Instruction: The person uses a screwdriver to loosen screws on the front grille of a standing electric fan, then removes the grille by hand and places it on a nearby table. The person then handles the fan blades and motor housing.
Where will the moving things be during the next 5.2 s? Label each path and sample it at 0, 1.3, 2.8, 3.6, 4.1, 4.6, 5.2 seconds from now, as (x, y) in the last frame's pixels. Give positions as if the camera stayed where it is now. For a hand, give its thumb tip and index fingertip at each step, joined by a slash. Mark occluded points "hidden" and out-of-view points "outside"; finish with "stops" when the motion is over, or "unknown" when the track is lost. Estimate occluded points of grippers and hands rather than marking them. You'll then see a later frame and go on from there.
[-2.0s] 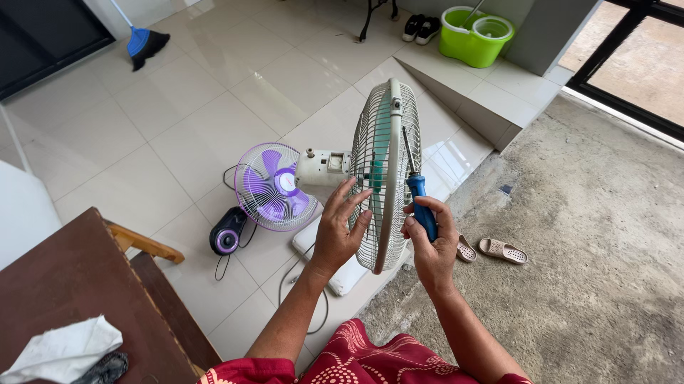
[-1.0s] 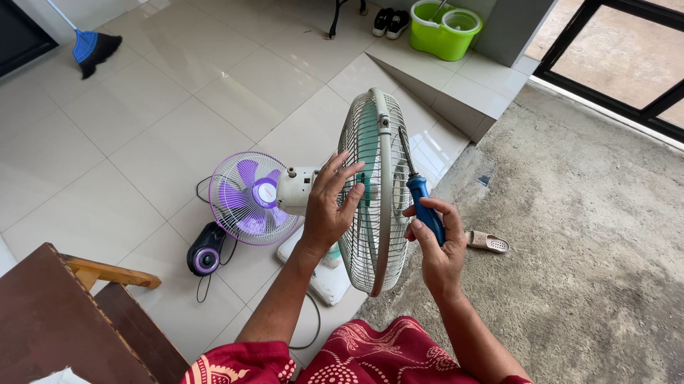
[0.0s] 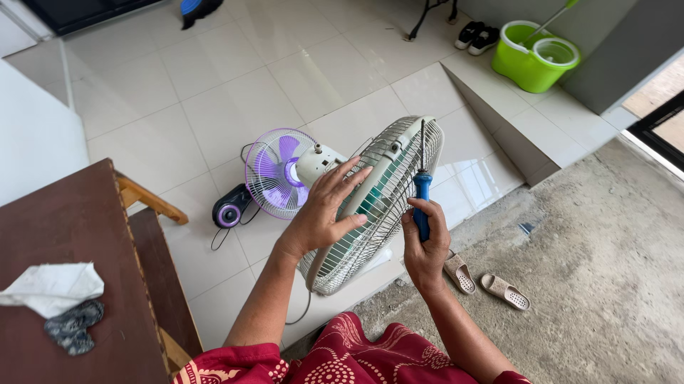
blue-handled screwdriver: (422, 185) (451, 263) (429, 151) (409, 133) (411, 152) (427, 156) (423, 159)
white standing fan with green blades: (366, 201) (385, 218) (382, 211) (399, 197) (407, 197) stops
left hand: (367, 222)/(368, 168) (419, 296)/(418, 261) (413, 204)/(398, 186) (405, 198)/(366, 191) (393, 207)/(353, 195) (377, 195)/(362, 185) (376, 192)/(368, 189)
right hand: (404, 214)/(409, 202) (447, 296)/(456, 269) (432, 170)/(432, 159) (423, 147)/(415, 136) (427, 163)/(416, 153) (445, 159)/(432, 150) (444, 160)/(427, 158)

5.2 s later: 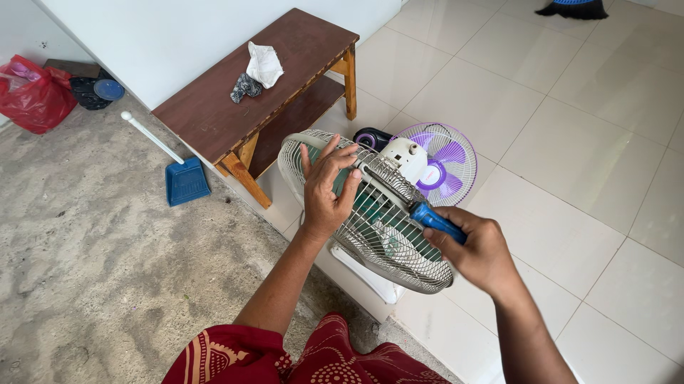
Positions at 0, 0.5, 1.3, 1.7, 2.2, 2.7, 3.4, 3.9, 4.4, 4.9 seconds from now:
left hand: (357, 171)/(357, 164) (359, 173)/(360, 167) (364, 175)/(359, 168) stops
right hand: (427, 234)/(425, 218) (430, 232)/(438, 214) (428, 227)/(439, 212) (427, 228)/(445, 211) (424, 228)/(437, 214) stops

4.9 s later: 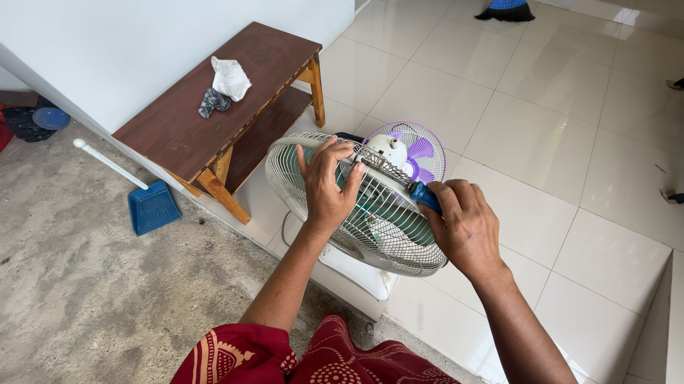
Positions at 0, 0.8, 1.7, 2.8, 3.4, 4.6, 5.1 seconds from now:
blue-handled screwdriver: (418, 190) (417, 191) (430, 200) (430, 195) (430, 196) (447, 228) (448, 222)
white standing fan with green blades: (358, 203) (359, 202) (359, 202) (361, 200) (364, 202) (356, 195) (353, 189)
left hand: (362, 165)/(353, 154) (362, 166)/(353, 156) (361, 165)/(351, 152) (362, 228)/(343, 212) (362, 218)/(347, 204) (389, 247)/(383, 219) (395, 236)/(420, 233)
right hand: (421, 205)/(432, 187) (425, 205)/(435, 190) (425, 215)/(431, 213) (423, 208)/(437, 206) (423, 209)/(437, 206) (432, 235)/(444, 232) (434, 232)/(438, 230)

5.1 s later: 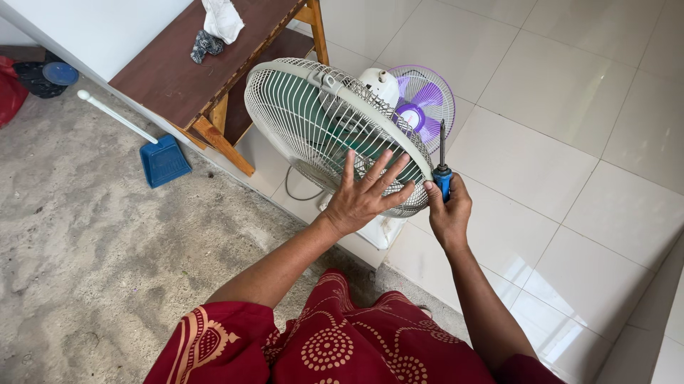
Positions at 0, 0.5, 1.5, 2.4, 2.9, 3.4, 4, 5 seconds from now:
blue-handled screwdriver: (442, 171) (443, 168) (444, 169) (427, 194) (414, 130) (409, 128) (403, 118) (406, 113)
white standing fan with green blades: (342, 137) (343, 133) (343, 135) (341, 144) (338, 137) (336, 130) (338, 120) (340, 118)
left hand: (386, 186)/(411, 182) (390, 201)/(385, 184) (379, 195)/(367, 176) (373, 210)/(373, 190) (337, 136)/(334, 113) (352, 89)/(349, 73) (341, 88)/(340, 79) (346, 89)/(342, 81)
right hand: (427, 181)/(432, 180) (427, 179)/(432, 181) (427, 180)/(438, 181) (413, 199)/(427, 185) (416, 143)/(423, 124) (403, 143)/(417, 119) (403, 134)/(407, 106) (409, 126)/(425, 110)

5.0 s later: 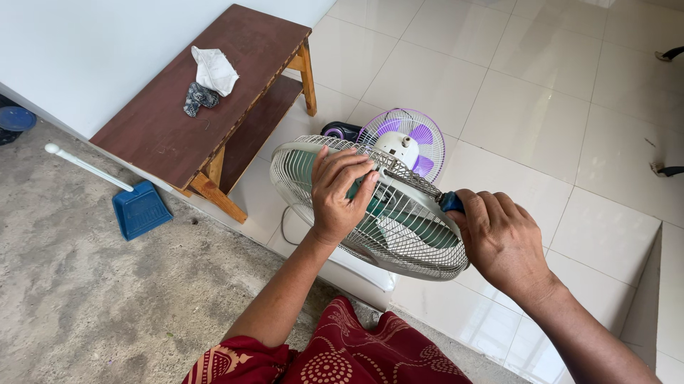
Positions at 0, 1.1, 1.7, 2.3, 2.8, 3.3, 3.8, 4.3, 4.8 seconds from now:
blue-handled screwdriver: (445, 201) (444, 202) (446, 199) (442, 205) (444, 204) (447, 214) (435, 221) (398, 223) (235, 224)
left hand: (376, 175)/(372, 169) (378, 176)/(371, 171) (381, 179)/(372, 174) (379, 177)/(369, 175) (379, 178)/(369, 176) (378, 180)/(371, 170) (380, 188)/(374, 172) (339, 206)/(331, 187) (190, 252)/(187, 239)
right hand: (449, 215)/(464, 198) (448, 221)/(465, 205) (441, 215)/(467, 204) (439, 224)/(458, 210) (441, 222)/(460, 207) (436, 232)/(454, 215) (427, 240)/(442, 221) (375, 239)/(394, 219) (191, 241)/(205, 231)

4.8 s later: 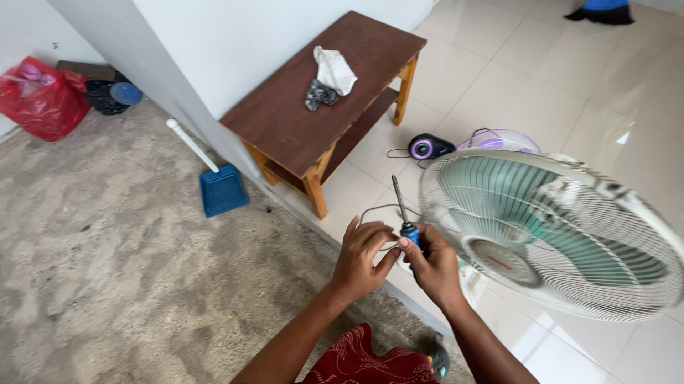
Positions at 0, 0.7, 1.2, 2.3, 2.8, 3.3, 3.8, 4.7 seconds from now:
blue-handled screwdriver: (408, 228) (327, 177) (330, 163) (312, 131) (306, 121) stops
white standing fan with green blades: (545, 233) (545, 233) (545, 233) (545, 233) (545, 233) (545, 233) (545, 233) (525, 200)
left hand: (397, 251)/(394, 238) (302, 186)/(299, 181) (306, 166)/(304, 162) (310, 143)/(312, 132) (356, 164)/(361, 153) (496, 242)/(513, 228) (612, 218)/(628, 207) (608, 197)/(611, 179)
right hand: (401, 240)/(405, 232) (318, 176)/(320, 179) (319, 162)/(330, 161) (312, 143)/(328, 134) (354, 184)/(369, 177) (476, 280)/(494, 275) (625, 281)/(653, 279) (680, 217)/outside

